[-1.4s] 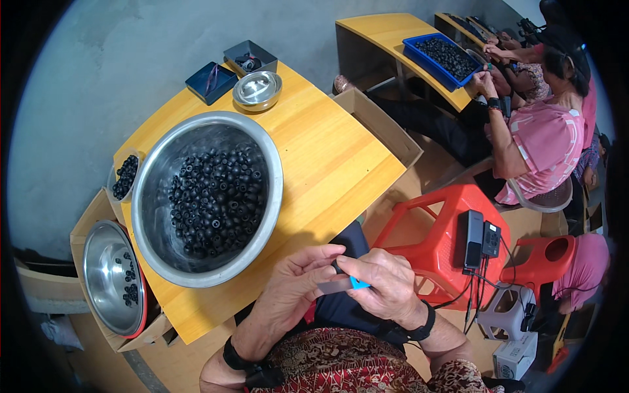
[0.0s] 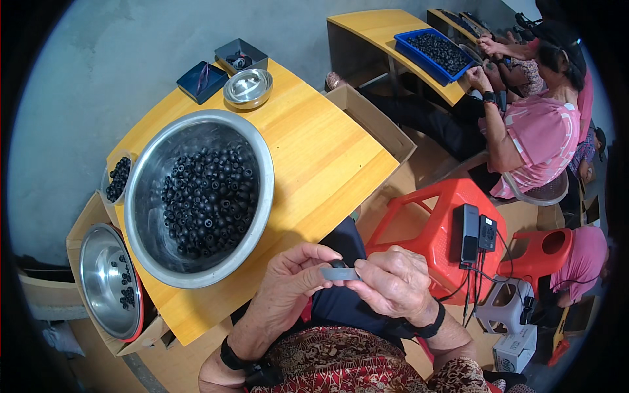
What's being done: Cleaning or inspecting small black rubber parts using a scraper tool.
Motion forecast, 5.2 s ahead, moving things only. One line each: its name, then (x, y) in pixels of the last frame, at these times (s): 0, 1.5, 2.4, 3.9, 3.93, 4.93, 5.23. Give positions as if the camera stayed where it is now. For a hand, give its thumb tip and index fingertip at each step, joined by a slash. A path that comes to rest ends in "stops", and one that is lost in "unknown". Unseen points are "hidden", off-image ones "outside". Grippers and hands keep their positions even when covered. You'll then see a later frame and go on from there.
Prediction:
blue-handled scraper knife: (356, 274) (362, 285) (379, 275) (374, 251) (373, 252) (376, 269) (376, 264)
small black rubber part: (338, 264) (344, 267) (262, 291) hidden hidden hidden hidden
small black rubber part: hidden hidden hidden (291, 238) (295, 240) (345, 250) (346, 252)
left hand: (325, 270)/(333, 256) (339, 265)/(344, 248) (249, 296)/(254, 282) (291, 244)/(292, 220) (297, 248)/(297, 225) (339, 265)/(342, 238) (340, 265)/(330, 227)
right hand: (347, 282)/(359, 266) (346, 278)/(351, 259) (358, 274)/(362, 260) (351, 250)/(355, 233) (350, 252)/(353, 234) (351, 266)/(356, 248) (347, 274)/(349, 247)

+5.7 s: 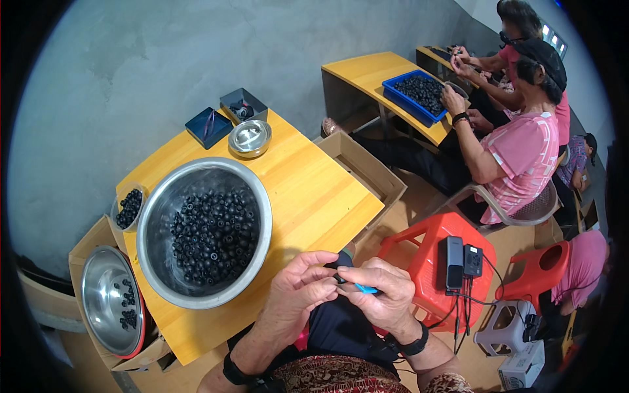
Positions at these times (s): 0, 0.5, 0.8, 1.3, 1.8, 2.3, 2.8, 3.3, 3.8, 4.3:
blue-handled scraper knife: (364, 288) (360, 294) (358, 294) (363, 296) (360, 295) (369, 284) (357, 283) (355, 282) (349, 297) (354, 285)
left hand: (332, 284)/(329, 257) (334, 280)/(340, 265) (332, 285)/(340, 269) (342, 279)/(344, 264) (336, 279)/(343, 264) (333, 277)/(334, 261) stops
right hand: (336, 291)/(343, 274) (344, 287)/(348, 270) (345, 289)/(347, 272) (349, 287)/(350, 269) (349, 287)/(348, 269) (347, 291)/(361, 267) (343, 288)/(357, 273) (342, 286)/(354, 270) (344, 290)/(342, 269) (338, 291)/(347, 268)

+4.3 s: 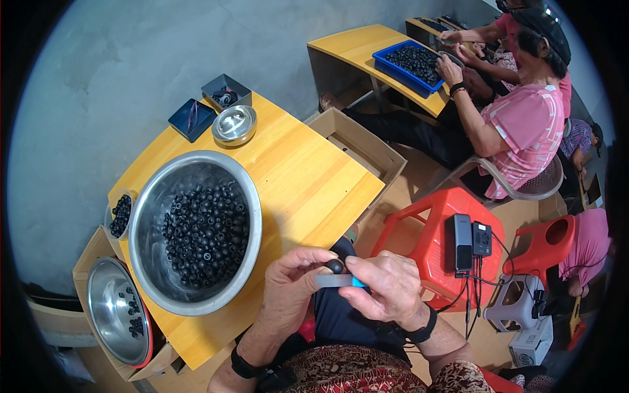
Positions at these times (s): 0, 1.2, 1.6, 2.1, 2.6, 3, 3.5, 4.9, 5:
blue-handled scraper knife: (357, 281) (348, 275) (362, 251) (357, 282) (351, 291) (368, 291) (377, 265) (339, 312) (340, 317)
small black rubber part: (335, 266) (332, 265) (325, 271) (334, 267) (333, 264) (332, 273) (102, 312) hidden hidden
left hand: (329, 274)/(329, 255) (329, 272)/(325, 257) (319, 276)/(321, 262) (323, 270)/(324, 261) (325, 270)/(326, 262) (317, 279)/(317, 272) (103, 312)/(98, 309) (296, 309)/(296, 302) (299, 310)/(300, 303)
right hand: (339, 287)/(347, 263) (338, 280)/(346, 262) (353, 262)/(366, 242) (338, 279)/(340, 258) (343, 280)/(340, 261) (347, 279)/(350, 269) (356, 257)/(361, 251) (314, 319)/(306, 296) (316, 323)/(308, 301)

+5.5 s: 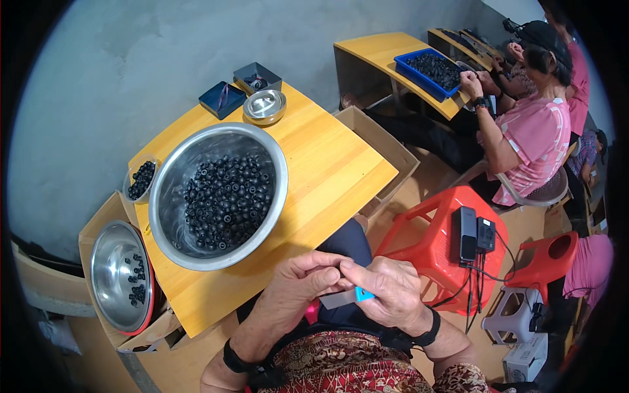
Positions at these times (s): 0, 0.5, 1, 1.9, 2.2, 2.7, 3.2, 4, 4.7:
blue-handled scraper knife: (362, 294) (366, 291) (364, 295) (360, 278) (353, 276) (362, 272) (355, 276) (358, 269) (352, 268)
small black rubber part: (340, 270) (344, 266) (348, 263) (343, 261) (345, 260) (347, 260) (345, 259) stops
right hand: (350, 282)/(345, 264) (356, 279)/(354, 259) (348, 291)/(351, 264) (350, 281)/(358, 259) (349, 281)/(350, 260) (350, 277)/(355, 250) (351, 281)/(352, 262) (352, 275)/(358, 255) (350, 273)/(354, 255)

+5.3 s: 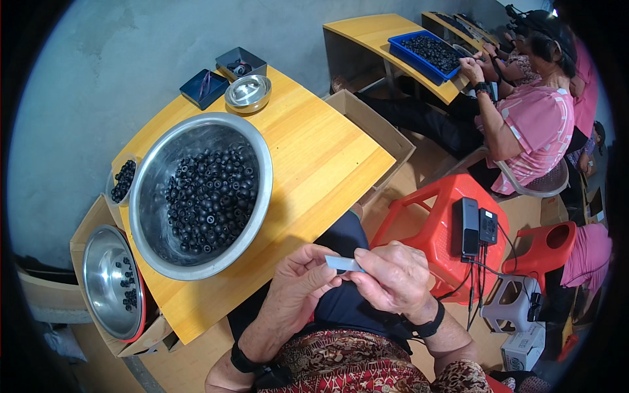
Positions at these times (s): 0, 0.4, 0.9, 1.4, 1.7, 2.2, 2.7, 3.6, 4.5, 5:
blue-handled scraper knife: (359, 266) (359, 283) (359, 281) (361, 283) (360, 283) (362, 285) (365, 282) (360, 272) (360, 286) (373, 271)
small black rubber part: (341, 272) (344, 261) (339, 262) (342, 264) (340, 260) (339, 260) (335, 257) (336, 261) (340, 262) (319, 269)
left hand: (326, 269)/(332, 255) (334, 262)/(344, 249) (333, 261)/(341, 251) (334, 266)/(344, 251) (336, 267)/(344, 250) (335, 267)/(343, 248) (332, 262)/(333, 248) (334, 272)/(330, 253) (330, 267)/(332, 255) (306, 274)/(304, 266)
right hand: (351, 271)/(360, 252) (349, 276)/(351, 253) (350, 275)/(345, 249) (348, 277)/(346, 254) (353, 274)/(348, 258) (348, 277)/(349, 259) (340, 292)/(364, 270) (341, 279)/(361, 260) (350, 276)/(348, 255) (350, 266)/(352, 251)

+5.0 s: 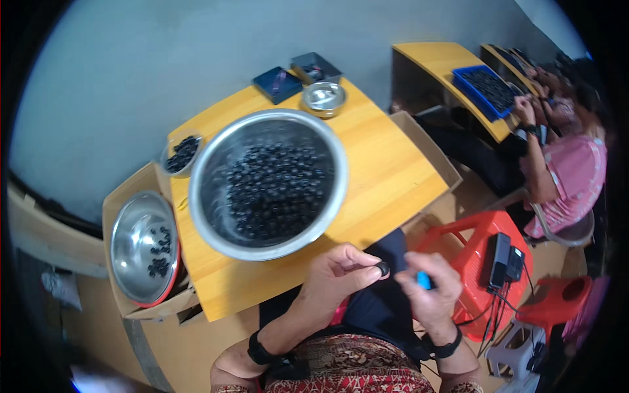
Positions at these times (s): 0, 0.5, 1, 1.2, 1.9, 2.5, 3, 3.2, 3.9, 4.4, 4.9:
blue-handled scraper knife: (424, 280) (438, 265) (441, 254) (440, 254) (440, 246) (439, 251) (418, 273) (426, 278) (412, 308) (411, 310) (410, 312)
small black rubber part: hidden hidden hidden hidden hidden hidden (388, 265) (398, 270) (396, 276) stops
left hand: (370, 271)/(370, 264) (147, 250)/(142, 242) unknown
right hand: (405, 273)/(411, 259) (420, 258)/(425, 248) (424, 246)/(424, 240) (423, 246)/(424, 240) (431, 246)/(424, 241) (425, 248)/(419, 243) (390, 279)/(394, 252) (401, 282)/(404, 256) (404, 295)/(409, 274) (398, 292)/(409, 279) (411, 289)/(412, 278)

